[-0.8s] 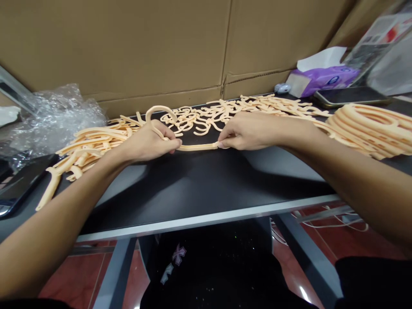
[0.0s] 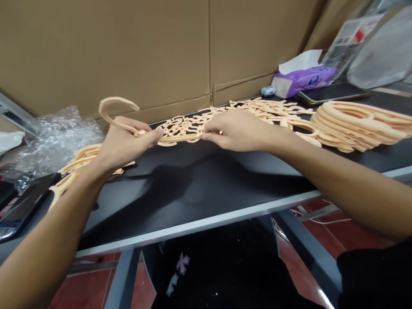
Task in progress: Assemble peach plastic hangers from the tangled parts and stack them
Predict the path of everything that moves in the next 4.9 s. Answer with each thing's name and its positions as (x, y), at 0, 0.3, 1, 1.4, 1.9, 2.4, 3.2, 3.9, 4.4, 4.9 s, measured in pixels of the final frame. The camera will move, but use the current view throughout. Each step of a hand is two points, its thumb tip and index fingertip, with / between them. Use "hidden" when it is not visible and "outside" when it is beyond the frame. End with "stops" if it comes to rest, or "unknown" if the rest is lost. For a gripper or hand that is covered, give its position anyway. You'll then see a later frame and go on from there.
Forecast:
peach folding hanger: (138, 132) (135, 110) (138, 95) (122, 112) (148, 118) (159, 119) (181, 96) (175, 133) (171, 147) (175, 152)
left hand: (162, 134)/(155, 147) (146, 108)/(146, 116) (170, 129)/(169, 137) (156, 110)/(158, 122) (181, 128)/(180, 141) (186, 129)/(182, 146) unknown
right hand: (205, 137)/(209, 144) (204, 119)/(208, 127) (214, 124)/(210, 129) (209, 115)/(215, 104) (191, 134)/(193, 132) (184, 141)/(191, 147) (202, 119)/(208, 125) (198, 142)/(201, 147) (200, 151)/(209, 154) (196, 155)/(211, 158)

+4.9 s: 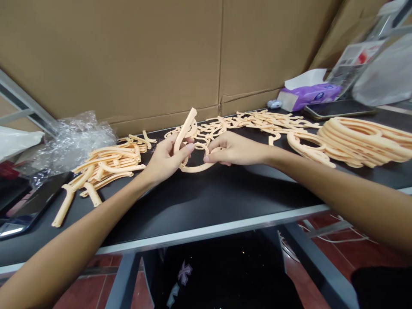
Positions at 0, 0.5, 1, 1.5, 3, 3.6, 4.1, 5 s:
peach folding hanger: (185, 157) (192, 156) (196, 156) (198, 156) (200, 151) (199, 153) (200, 151) (202, 161)
left hand: (197, 145)/(192, 144) (201, 151)/(195, 158) (201, 154)/(196, 163) (199, 155)/(194, 165) (200, 166)/(197, 133) (203, 153)/(197, 150) (204, 157)/(199, 148) (197, 173)/(201, 142)
right hand: (205, 161)/(219, 165) (208, 160)/(214, 166) (208, 161)/(218, 167) (207, 161)/(220, 167) (205, 163)/(213, 168) (204, 166)/(216, 170) (204, 165)/(216, 168) (208, 171)/(198, 151)

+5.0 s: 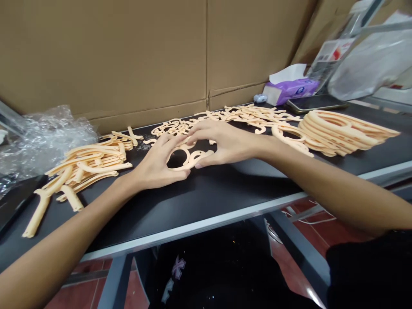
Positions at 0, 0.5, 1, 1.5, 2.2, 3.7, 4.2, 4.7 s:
peach folding hanger: (191, 156) (255, 145) (296, 140) (291, 138) stops
peach hanger arm: (113, 168) (113, 168) (113, 168) (113, 168) (113, 168) (154, 168) (186, 161) (177, 163)
left hand: (186, 169)/(189, 138) (201, 177)/(202, 153) (200, 174)/(201, 156) (201, 175)/(202, 157) (201, 175)/(203, 157) (162, 167)/(162, 170) (182, 168)/(185, 173) (171, 166)/(179, 165)
right hand: (197, 167)/(187, 147) (262, 152)/(272, 140) (289, 141)/(324, 142) (272, 133)/(293, 123) (268, 134)/(276, 127) (221, 137)/(222, 141) (213, 124)/(209, 127) (211, 119)/(206, 124)

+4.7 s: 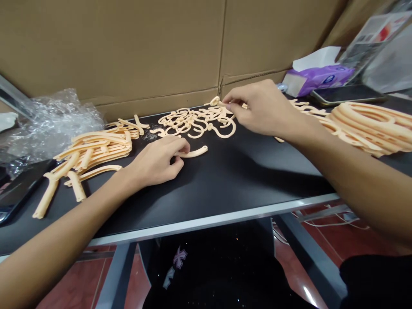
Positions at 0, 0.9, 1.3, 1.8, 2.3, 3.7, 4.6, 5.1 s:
peach hanger arm: (184, 154) (184, 155) (184, 154) (181, 154) (176, 151) (171, 150) stops
peach hanger hook: hidden hidden hidden (215, 120) (212, 112) (205, 128) stops
left hand: (177, 158)/(185, 157) (182, 157)/(185, 160) (192, 156)/(202, 159) (192, 157)/(202, 161) (191, 156)/(194, 158) stops
right hand: (224, 108)/(217, 114) (217, 126)/(204, 134) (216, 121)/(205, 129) (220, 120)/(210, 126) (206, 122)/(207, 117) (196, 151)/(203, 140) (199, 151)/(204, 144) (197, 155)/(203, 147)

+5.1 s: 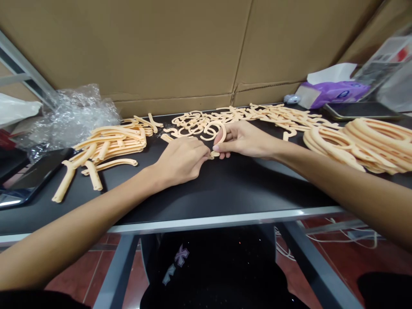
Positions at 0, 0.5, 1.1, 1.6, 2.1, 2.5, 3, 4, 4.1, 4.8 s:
peach hanger arm: (187, 149) (186, 148) (192, 139) (193, 134) (183, 139) (150, 110) (158, 122) (177, 146) (178, 146) (180, 153)
peach hanger hook: (220, 130) (217, 132) (234, 108) (239, 101) (223, 117) (170, 65) (178, 85) (196, 124) (197, 122) (214, 132)
peach hanger arm: (113, 163) (113, 163) (113, 163) (113, 163) (113, 163) (113, 163) (142, 162) (226, 105) (227, 110) (242, 126)
left hand: (206, 155)/(205, 158) (205, 154)/(202, 157) (203, 149)/(211, 148) (204, 152)/(211, 150) (204, 146)/(203, 145) (165, 110)/(162, 101) (169, 118)/(171, 116) (197, 147)/(187, 154) (197, 148)/(188, 155) (205, 157)/(203, 156)
right hand: (211, 155)/(217, 148) (210, 154)/(216, 150) (215, 131)/(226, 126) (224, 124)/(228, 120) (206, 143)/(215, 136) (175, 170)/(172, 172) (167, 169)/(175, 168) (212, 123)/(217, 115) (212, 128)/(218, 122) (216, 145)/(222, 138)

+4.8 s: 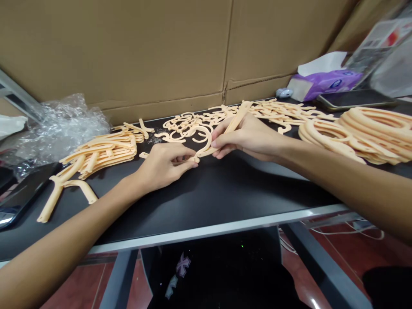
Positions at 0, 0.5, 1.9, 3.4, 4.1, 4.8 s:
peach hanger arm: (171, 160) (171, 157) (173, 157) (169, 163) (166, 162) (170, 150)
peach hanger hook: (205, 136) (199, 137) (184, 164) (187, 163) (180, 153) (180, 116)
peach hanger arm: (229, 130) (231, 127) (236, 134) (235, 137) (231, 142) (230, 123)
left hand: (197, 162)/(196, 161) (198, 160)/(194, 161) (199, 161)/(201, 159) (190, 157)/(194, 160) (191, 153)/(189, 155) (189, 146)/(185, 138)
right hand: (207, 149)/(212, 142) (206, 147)/(205, 140) (214, 153)/(214, 147) (215, 148)/(206, 150) (212, 152)/(205, 151) (214, 128)/(220, 124)

